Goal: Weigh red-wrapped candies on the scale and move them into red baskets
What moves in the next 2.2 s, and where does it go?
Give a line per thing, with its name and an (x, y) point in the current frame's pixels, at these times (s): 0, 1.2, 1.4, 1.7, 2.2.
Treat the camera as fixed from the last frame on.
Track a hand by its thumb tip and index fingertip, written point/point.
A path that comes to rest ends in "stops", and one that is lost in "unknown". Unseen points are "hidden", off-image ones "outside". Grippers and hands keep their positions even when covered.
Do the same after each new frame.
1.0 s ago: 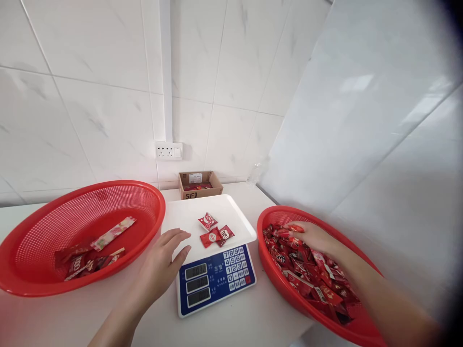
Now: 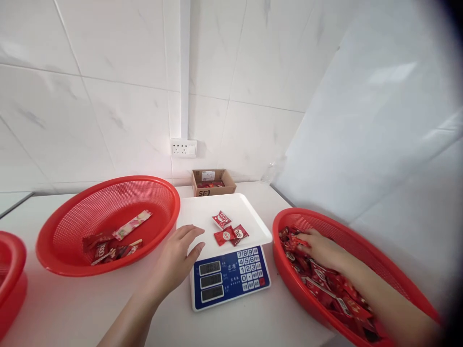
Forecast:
second handful of red-wrapped candies: (298, 243) (247, 214) (245, 230) (229, 218) (233, 212)
right hand: (298, 242)/(295, 241) (244, 207)/(240, 205) (239, 231)/(231, 224) (227, 219)/(218, 215) (231, 210)/(225, 208)

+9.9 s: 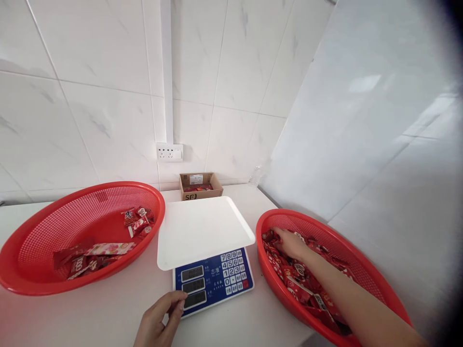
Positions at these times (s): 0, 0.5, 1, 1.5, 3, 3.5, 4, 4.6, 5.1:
pair of red candy packets: hidden (285, 224) (218, 220) (209, 229) stops
handful of dark red and gold candies: hidden hidden hidden hidden hidden (276, 233) (248, 230) (206, 226) (201, 225)
right hand: (279, 243)/(270, 228) (281, 223)/(282, 222) (217, 211)/(218, 207) (225, 218)/(219, 211) (283, 246)/(266, 234) (279, 239)/(271, 230) unknown

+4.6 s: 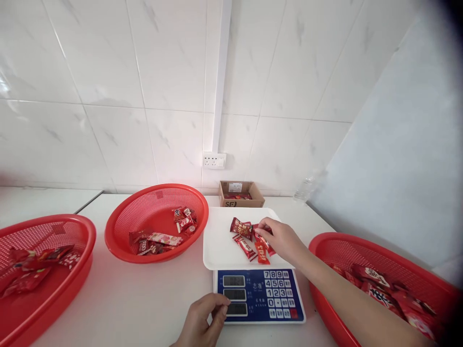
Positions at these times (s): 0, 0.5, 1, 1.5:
handful of dark red and gold candies: (250, 234) (244, 233) (237, 236) (240, 233)
right hand: (257, 228)/(259, 233) (261, 226)/(257, 223) (239, 249)/(235, 234) (265, 240)/(259, 228)

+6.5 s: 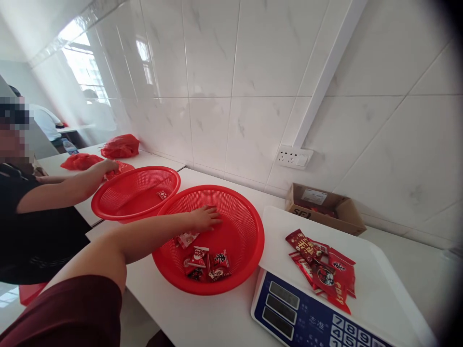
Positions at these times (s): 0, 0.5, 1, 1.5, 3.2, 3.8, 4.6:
pair of red candy packets: (333, 273) (333, 273) (333, 273) (326, 263) (316, 251) (318, 248) (235, 230)
handful of dark red and gold candies: (307, 251) (307, 251) (315, 258) (264, 203) (236, 228) (235, 228) (229, 240)
left hand: (214, 231)/(222, 224) (245, 218)/(251, 201) (314, 280)/(323, 261) (269, 215)/(267, 208) (240, 233)/(240, 223) (233, 243)/(236, 215) (239, 252)/(232, 220)

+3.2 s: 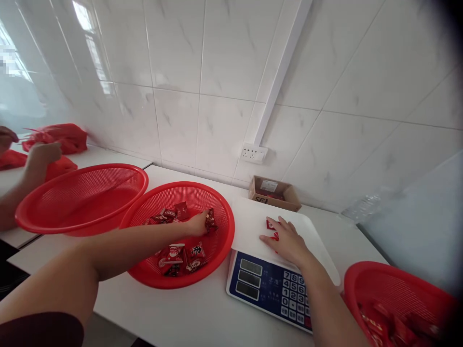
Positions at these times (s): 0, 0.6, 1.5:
pair of red candy packets: (273, 228) (274, 225) (210, 221)
handful of dark red and gold candies: (210, 221) (209, 220) (204, 233)
left hand: (214, 224)/(213, 216) (208, 235)/(209, 208) (214, 241)/(206, 214)
right hand: (263, 233)/(268, 219) (271, 222)/(272, 227) (211, 210)/(209, 200)

